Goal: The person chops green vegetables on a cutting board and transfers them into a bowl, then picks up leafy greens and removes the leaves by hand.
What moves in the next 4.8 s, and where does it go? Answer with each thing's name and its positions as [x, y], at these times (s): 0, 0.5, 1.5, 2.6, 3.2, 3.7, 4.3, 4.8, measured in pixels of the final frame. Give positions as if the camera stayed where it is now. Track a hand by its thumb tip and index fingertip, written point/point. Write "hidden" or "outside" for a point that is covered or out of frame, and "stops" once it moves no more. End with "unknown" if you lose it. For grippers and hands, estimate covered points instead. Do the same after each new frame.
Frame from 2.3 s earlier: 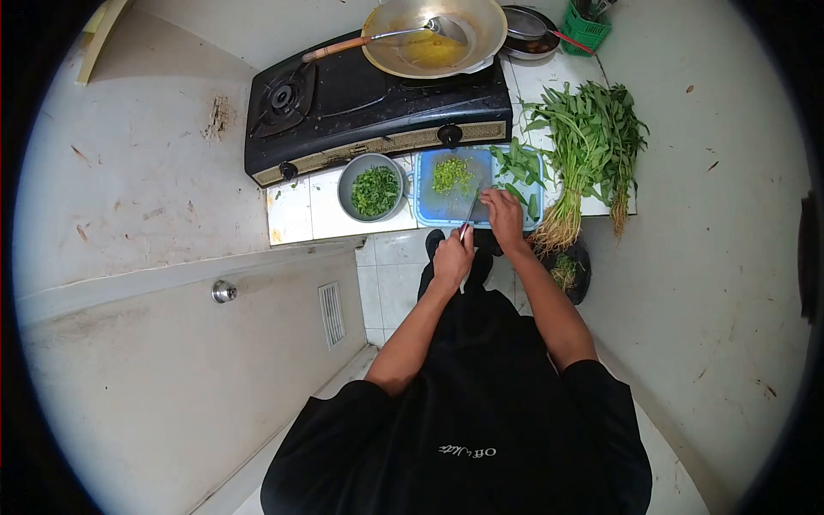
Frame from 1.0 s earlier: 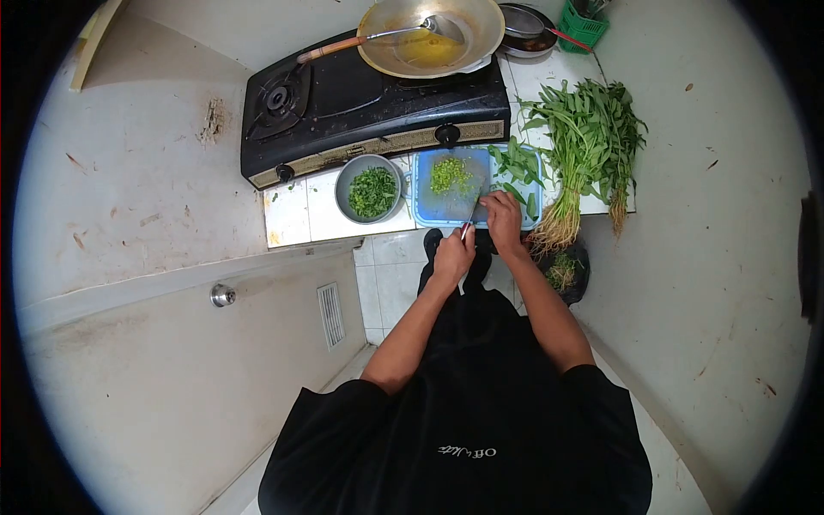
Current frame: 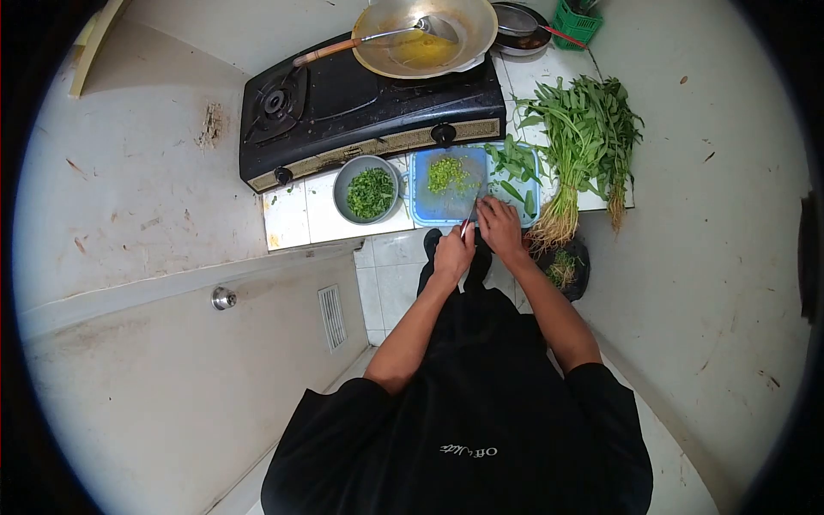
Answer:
small kitchen knife: [471, 212] [469, 215] [473, 206] [425, 199] [430, 181] [431, 193] [430, 186] [440, 181]
left hand: [471, 222]/[463, 231] [468, 233]/[459, 242] [473, 220]/[464, 231] [429, 202]/[427, 213] [427, 203]/[419, 210] [427, 212]/[416, 217] [427, 206]/[421, 213] [433, 200]/[424, 205]
right hand: [482, 210]/[480, 200] [480, 212]/[481, 198] [482, 213]/[480, 199] [458, 175]/[457, 167] [453, 168]/[456, 149] [445, 169]/[443, 164] [448, 162]/[446, 155] [468, 160]/[466, 151]

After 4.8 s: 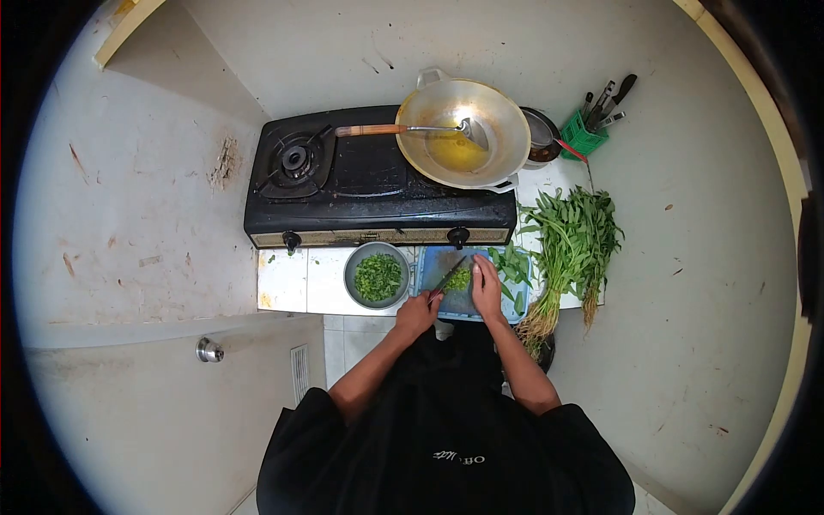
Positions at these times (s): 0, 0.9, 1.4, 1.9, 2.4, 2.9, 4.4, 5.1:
small kitchen knife: [447, 277] [442, 287] [445, 289] [432, 287] [430, 288] [431, 286] [451, 294] [447, 300]
pile of chopped green stems: [458, 279] [447, 283] [450, 287] [441, 284] [442, 280] [468, 272] [375, 277] [375, 277]
left hand: [440, 295]/[428, 296] [439, 304]/[434, 307] [441, 303]/[434, 306] [431, 299]/[425, 304] [429, 300]/[422, 305] [429, 298]/[421, 304] [441, 311]/[429, 312] [441, 309]/[432, 312]
right hand: [479, 264]/[476, 255] [452, 281]/[452, 265] [457, 276]/[458, 259] [438, 291]/[438, 271] [457, 277]/[449, 266] [478, 259]/[469, 250] [492, 273]/[487, 266] [484, 262]/[479, 254]

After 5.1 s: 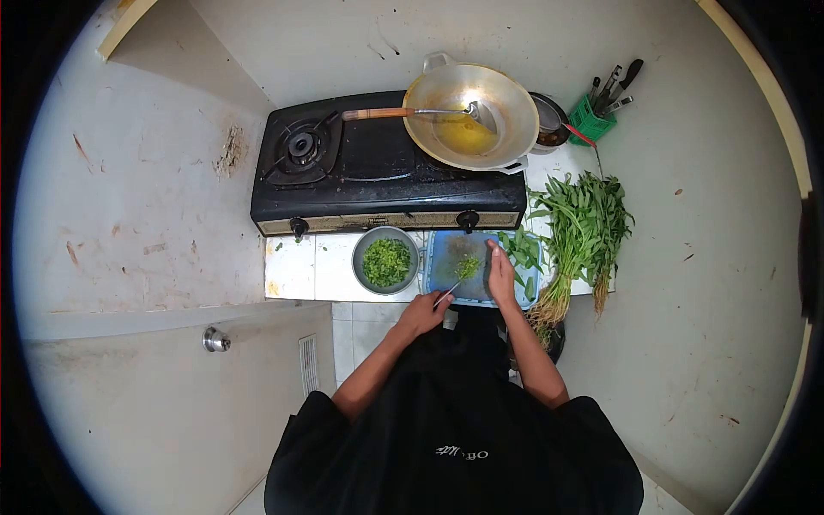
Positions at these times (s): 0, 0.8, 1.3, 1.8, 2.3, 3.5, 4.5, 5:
small kitchen knife: [457, 285] [447, 268] [443, 264] [448, 258] [451, 265] [436, 277] stops
left hand: [451, 294]/[442, 298] [441, 287]/[431, 293] [436, 283]/[426, 289] [432, 290]/[427, 286] [434, 294]/[432, 283] [435, 286]/[427, 295] [434, 287]/[425, 297] [432, 293]/[428, 283]
right hand: [494, 246]/[489, 239] [473, 276]/[459, 260] [488, 249]/[483, 237] [390, 254]/[385, 243] [387, 257]/[382, 247] [463, 268]/[459, 249] [473, 235]/[464, 220] [376, 279]/[373, 275]

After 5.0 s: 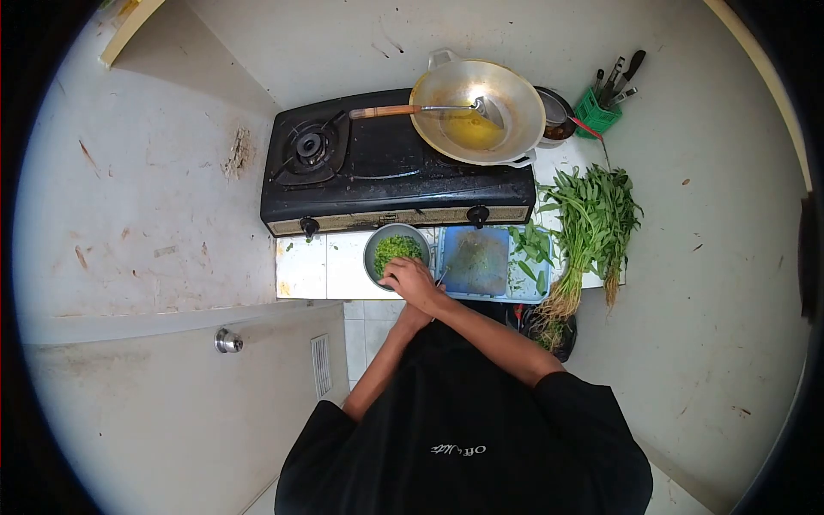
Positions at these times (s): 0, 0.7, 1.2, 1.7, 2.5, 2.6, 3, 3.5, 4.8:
small kitchen knife: [445, 273] [465, 268] [450, 270] [458, 268] [461, 267] [459, 265] [455, 266] [457, 270] [451, 271]
small bunch of green leaves: [525, 269] [525, 269] hidden hidden [540, 250] [530, 246] [493, 270] [492, 269] [486, 273]
left hand: [444, 289]/[440, 279] [458, 289]/[455, 279] [447, 282]/[439, 289] [459, 278]/[447, 286] [458, 280]/[448, 286] [456, 278]/[446, 286] [453, 280]/[442, 287] stops
right hand: [388, 276]/[385, 272] [403, 268]/[399, 265] [514, 254]/[516, 249] [519, 250]/[526, 248] [552, 240]/[558, 228] [535, 249]/[542, 238] [491, 286]/[500, 275] [502, 272]/[502, 265] [508, 253]/[511, 245]

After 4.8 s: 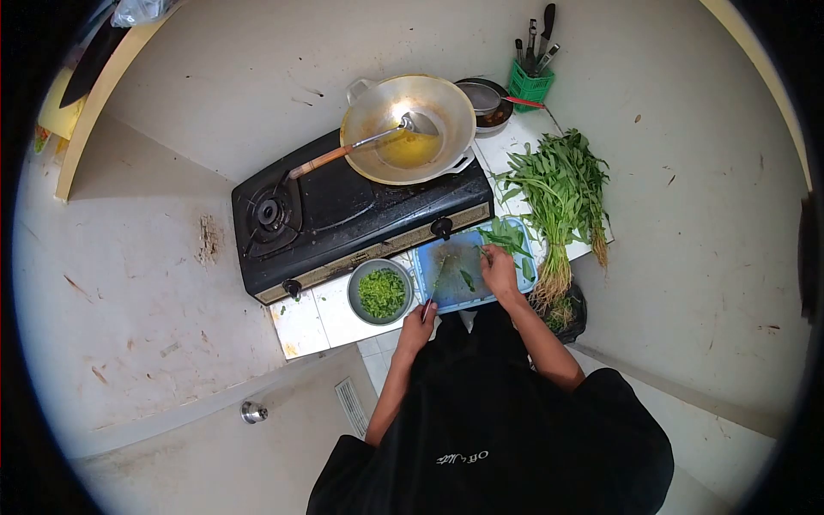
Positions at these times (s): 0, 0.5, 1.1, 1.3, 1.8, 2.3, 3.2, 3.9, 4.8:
small kitchen knife: [434, 288] [434, 288] [433, 288] [432, 289] [434, 289] [431, 289] [428, 293] [439, 302] [443, 303]
right hand: [483, 253]/[484, 244] [471, 277]/[474, 266] [470, 280]/[471, 275] [472, 279]/[473, 273] [506, 257]/[506, 254] [486, 258]/[487, 254] [464, 278]/[469, 272] [464, 287]/[463, 281] [464, 279]/[466, 277]

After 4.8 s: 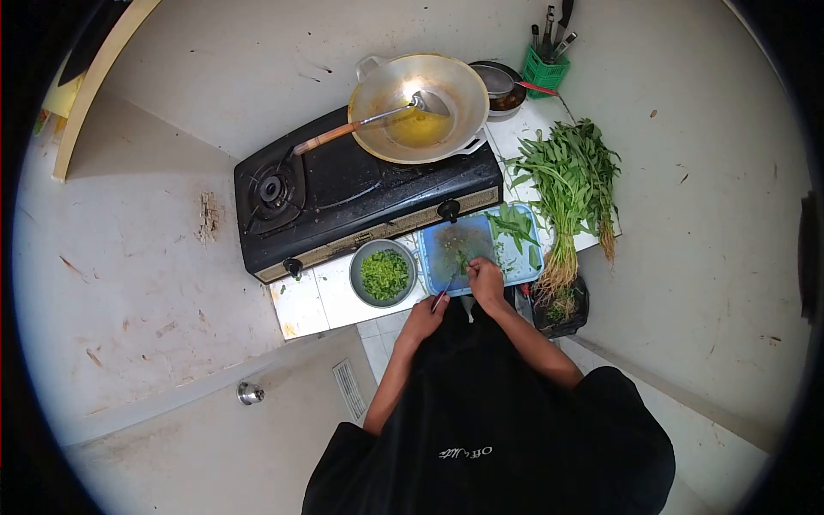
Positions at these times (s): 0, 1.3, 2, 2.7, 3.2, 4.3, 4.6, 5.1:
small kitchen knife: [447, 287] [447, 286] [445, 286] [434, 280] [437, 280] [445, 272] [447, 268] [456, 264]
left hand: [447, 294]/[438, 306] [446, 294]/[439, 303] [442, 296]/[435, 307] [435, 292]/[430, 301] [437, 290]/[432, 298] [442, 290]/[436, 298] [445, 284]/[439, 292] [453, 281]/[446, 289]
right hand: [469, 263]/[471, 261] [469, 265]/[469, 261] [465, 271]/[465, 266] [474, 259]/[468, 252] [480, 251]/[472, 249] stops

